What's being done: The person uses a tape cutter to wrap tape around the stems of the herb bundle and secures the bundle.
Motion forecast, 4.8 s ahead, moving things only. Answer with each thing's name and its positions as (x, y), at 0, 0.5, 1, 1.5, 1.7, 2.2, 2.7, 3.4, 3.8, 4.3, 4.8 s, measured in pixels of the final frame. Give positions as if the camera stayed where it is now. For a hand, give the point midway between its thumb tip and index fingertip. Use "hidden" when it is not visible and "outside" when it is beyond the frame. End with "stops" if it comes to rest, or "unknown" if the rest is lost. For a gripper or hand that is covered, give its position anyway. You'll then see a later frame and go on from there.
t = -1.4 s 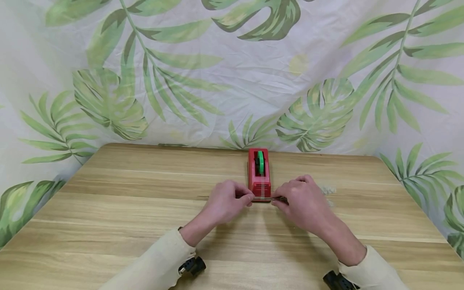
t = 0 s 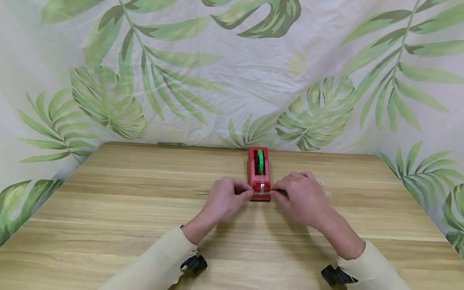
left hand: (244, 192) (244, 190) (245, 189) (244, 191) (244, 192) (245, 193) (246, 179) (251, 181) stops
right hand: (263, 193) (263, 196) (264, 194) (261, 197) (259, 196) (254, 191) stops

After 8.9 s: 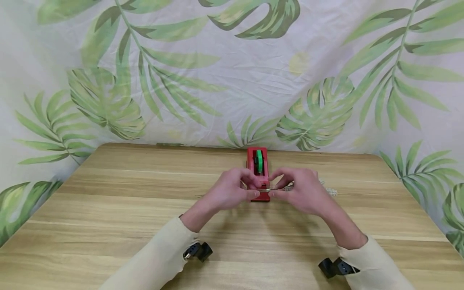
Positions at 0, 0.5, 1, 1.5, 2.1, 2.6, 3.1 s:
dried herb bundle: (272, 190) (274, 190) (274, 189) (273, 190) (274, 188) (275, 184) (280, 208)
left hand: (251, 190) (250, 190) (250, 190) (251, 191) (249, 190) (248, 186) (232, 210)
right hand: (260, 187) (260, 192) (259, 192) (259, 191) (259, 190) (281, 186) (287, 209)

